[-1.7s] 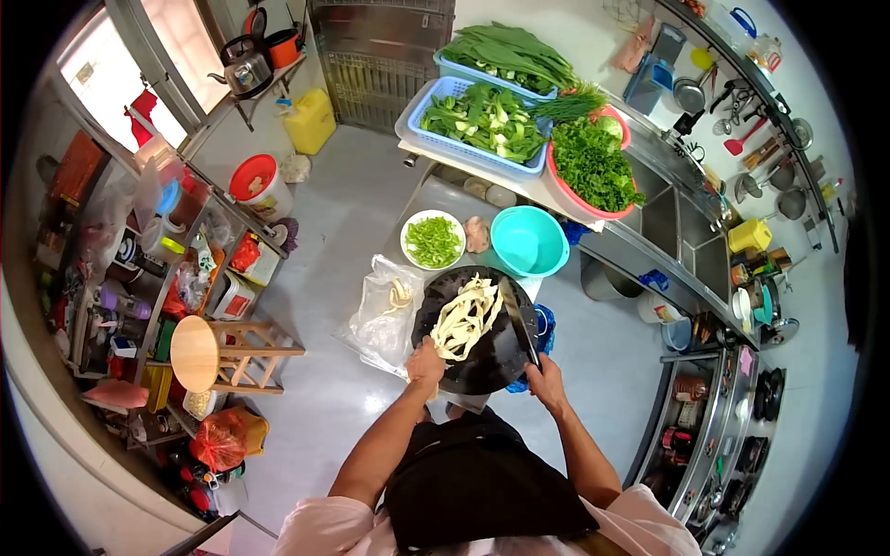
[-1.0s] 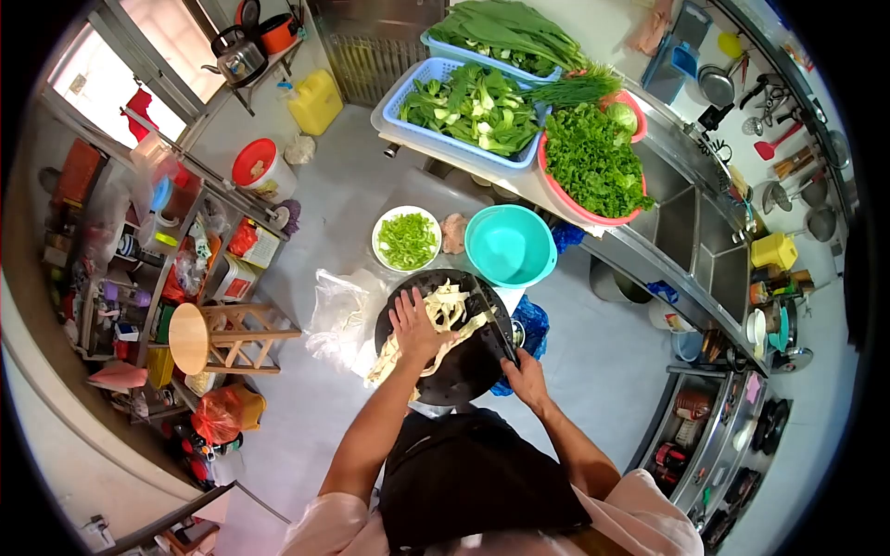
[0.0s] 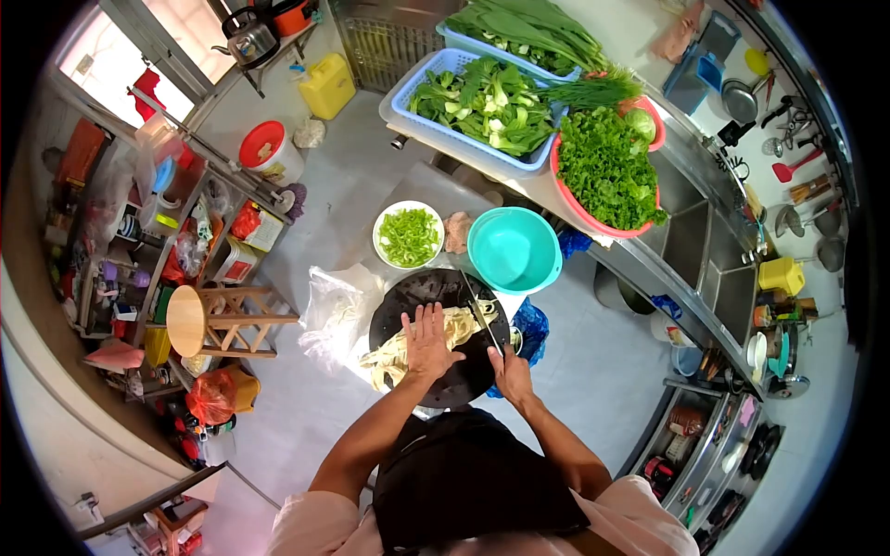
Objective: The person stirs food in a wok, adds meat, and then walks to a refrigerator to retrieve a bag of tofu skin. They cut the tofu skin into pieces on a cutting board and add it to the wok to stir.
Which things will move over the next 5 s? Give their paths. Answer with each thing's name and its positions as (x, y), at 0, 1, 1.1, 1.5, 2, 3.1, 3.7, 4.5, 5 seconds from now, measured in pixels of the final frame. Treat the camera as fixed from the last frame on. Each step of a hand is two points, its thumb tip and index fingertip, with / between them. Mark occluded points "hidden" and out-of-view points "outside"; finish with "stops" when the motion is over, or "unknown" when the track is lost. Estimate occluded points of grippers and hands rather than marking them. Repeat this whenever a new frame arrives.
tofu skin: (428, 341) (429, 336) (431, 337) (431, 337) (429, 332) (434, 327) stops
steel cleaver: (480, 314) (444, 335) (446, 335) (445, 323) (431, 346) (423, 341) (421, 324) (414, 343) (434, 333)
left hand: (460, 352)/(438, 307) (440, 353)/(416, 322) (441, 355)/(418, 323) (438, 356)/(419, 323) (427, 369)/(399, 330) (420, 356)/(389, 324) (410, 365)/(385, 333) (414, 375)/(384, 348) (423, 353)/(410, 337)
right hand: (491, 351)/(500, 355) (461, 371)/(475, 377) (460, 369)/(474, 374) (455, 347)/(467, 352) (448, 380)/(461, 389) (440, 373)/(455, 378) (442, 357)/(453, 364) (433, 373)/(446, 375) (453, 373)/(463, 376)

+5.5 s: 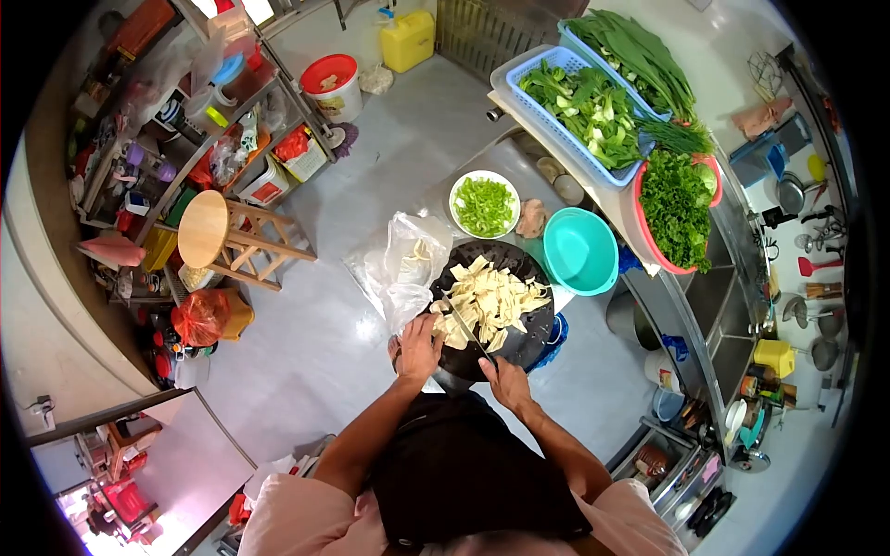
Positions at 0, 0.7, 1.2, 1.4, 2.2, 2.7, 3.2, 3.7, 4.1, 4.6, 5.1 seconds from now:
tofu skin: (488, 302) (487, 302) (487, 302) (487, 302) (480, 299) (482, 291) (592, 239) (567, 251) stops
steel cleaver: (464, 328) (473, 358) (472, 357) (523, 345) (540, 336) (549, 330) (636, 283) (601, 301) (558, 294) (522, 311) (534, 328)
left hand: (439, 334)/(435, 316) (431, 338)/(427, 330) (436, 338)/(430, 330) (459, 336)/(441, 307) (533, 316)/(535, 292) (539, 305)/(543, 292) (618, 260)/(623, 252) (487, 243)/(483, 241) (468, 231)/(450, 230) (465, 265)/(466, 259) (477, 334)/(482, 307)
right hand: (483, 362)/(494, 367) (482, 380)/(493, 381) (484, 384)/(495, 386) (524, 383)/(511, 397) (533, 351)/(519, 370) (537, 348)/(516, 368) (612, 304)/(591, 320) (585, 346)/(572, 363) (542, 335)/(552, 342) (526, 344)/(534, 341) (536, 368)/(522, 383)

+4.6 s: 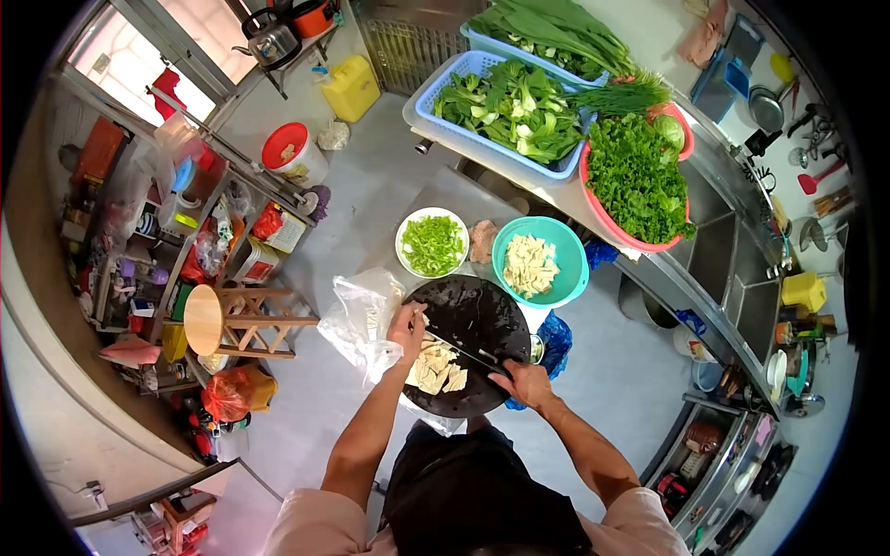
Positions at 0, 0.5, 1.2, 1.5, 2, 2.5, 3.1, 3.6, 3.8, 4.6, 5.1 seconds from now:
tofu skin: (530, 264) (530, 264) (530, 264) (529, 264) (539, 259) (538, 268) (587, 304) (699, 470) (716, 503) (732, 494) (732, 494)
steel cleaver: (464, 350) (489, 362) (442, 354) (532, 323) (585, 288) (456, 341) (463, 349) hidden hidden hidden hidden
teal plastic basin: (540, 261) (540, 261) (540, 261) (540, 261) (540, 261) (540, 261) (590, 306) (689, 462) (710, 501) (734, 499) (734, 499)
long metal spatula: hidden hidden hidden hidden hidden hidden hidden (771, 478) (771, 478) (771, 478) (774, 500)
left hand: (417, 311)/(417, 305) (443, 375)/(441, 348) (445, 349)/(441, 333) (528, 304)/(531, 283) (538, 264)/(537, 246) (441, 368)/(440, 362) (453, 397)/(454, 394) (650, 382)/(633, 391) (687, 408)/(678, 404) (756, 424)/(756, 417) (748, 414)/(747, 405)
right hand: (494, 376)/(506, 369) (515, 395)/(507, 411) (458, 390)/(447, 406) (529, 355)/(510, 370) (573, 329)/(555, 347) (475, 368)/(475, 380) (586, 346)/(582, 347) (678, 489)/(672, 488) (697, 512)/(695, 510) (761, 489)/(756, 496) (764, 514)/(763, 513)

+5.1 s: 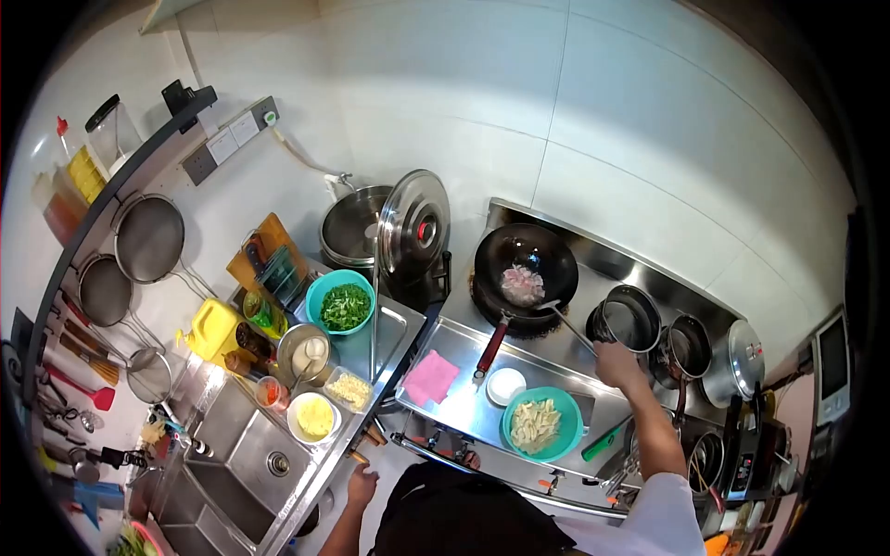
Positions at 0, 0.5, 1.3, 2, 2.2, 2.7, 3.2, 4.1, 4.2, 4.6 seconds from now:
long metal spatula: (567, 324) (534, 298) (538, 290) (541, 293) (537, 291) (528, 299) (545, 298) (562, 296) (560, 278) (528, 260)
left hand: (378, 473)/(370, 465) (472, 389)/(467, 380) (493, 352)/(489, 362) (481, 364)/(483, 362) (459, 377)/(462, 374) (439, 392)/(443, 389) (434, 397)/(439, 393) (421, 399)/(425, 392) (421, 402)/(425, 396) (439, 399)/(442, 393)
right hand: (592, 357)/(590, 351) (548, 334)/(548, 326) (546, 322)/(548, 319) (552, 325)/(557, 325) (548, 311)/(540, 317) (550, 329)/(547, 334) (588, 314)/(588, 318) (590, 303)/(597, 311) (584, 293)/(592, 297) (560, 284)/(562, 284)

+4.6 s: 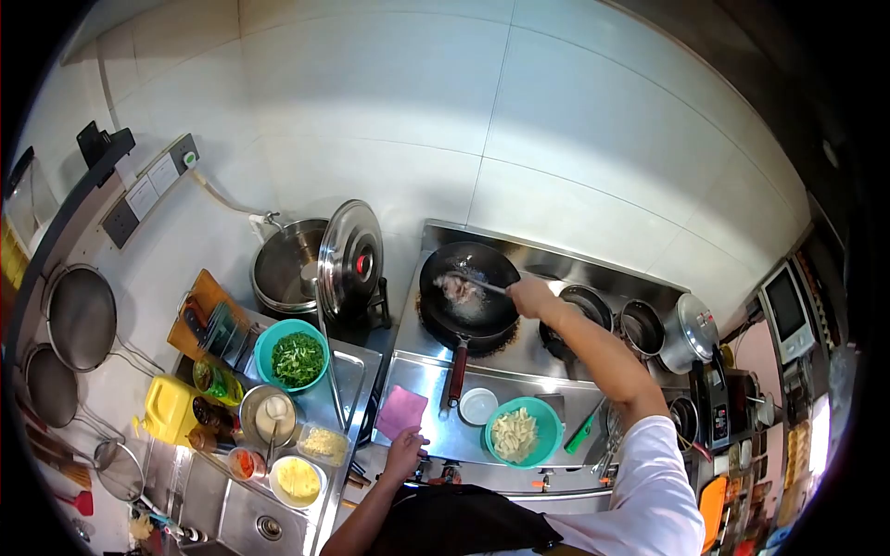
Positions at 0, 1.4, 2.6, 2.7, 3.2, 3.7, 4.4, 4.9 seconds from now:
long metal spatula: (483, 284) (501, 319) (515, 324) (512, 332) (537, 310) (478, 287) (491, 301) (493, 337)
left hand: (422, 437)/(422, 429) (412, 446)/(410, 437) (396, 455)/(393, 446) (395, 456)/(394, 449) (398, 455)/(397, 447) (386, 458)/(384, 449) (211, 443)/(199, 445) (199, 440)/(181, 447)
right hand: (519, 302)/(520, 301) (530, 353)/(528, 343) (557, 348)/(548, 341) (557, 350)/(552, 347) (565, 315)/(567, 321) (515, 311)/(511, 308) (521, 346)/(518, 335) (528, 371)/(520, 354)

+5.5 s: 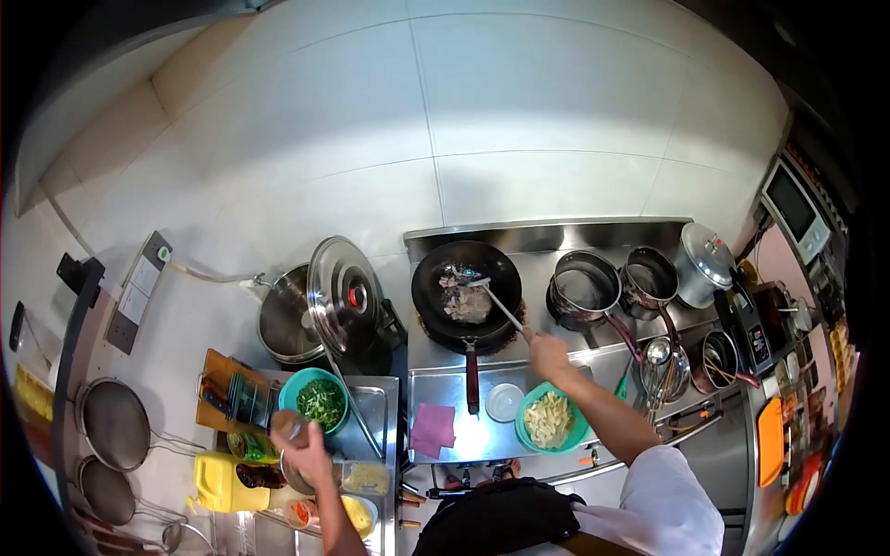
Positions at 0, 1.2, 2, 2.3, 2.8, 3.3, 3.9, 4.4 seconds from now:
long metal spatula: (501, 306) (527, 314) (510, 299) (472, 281) (499, 327) (487, 322) (488, 327) (485, 334)
brown sauce bottle: (291, 430) (421, 333) (305, 462) (241, 519) (257, 508) stops
long steel ladle: (342, 385) (342, 385) (342, 385) (342, 385) (342, 385) (342, 385) (338, 375) (307, 345)
left hand: (313, 426)/(277, 423) (435, 347)/(411, 333) (323, 454)/(282, 453) (247, 507)/(223, 517) (255, 501)/(240, 508) (295, 495)/(274, 490) (379, 435)/(368, 429) (324, 356)/(323, 359)
right hand: (535, 351)/(525, 333) (574, 344)/(564, 332) (537, 303)/(537, 308) (501, 294)/(497, 291) (548, 339)/(533, 330) (533, 346)/(519, 328) (532, 362)/(524, 347) (525, 375)/(517, 355)

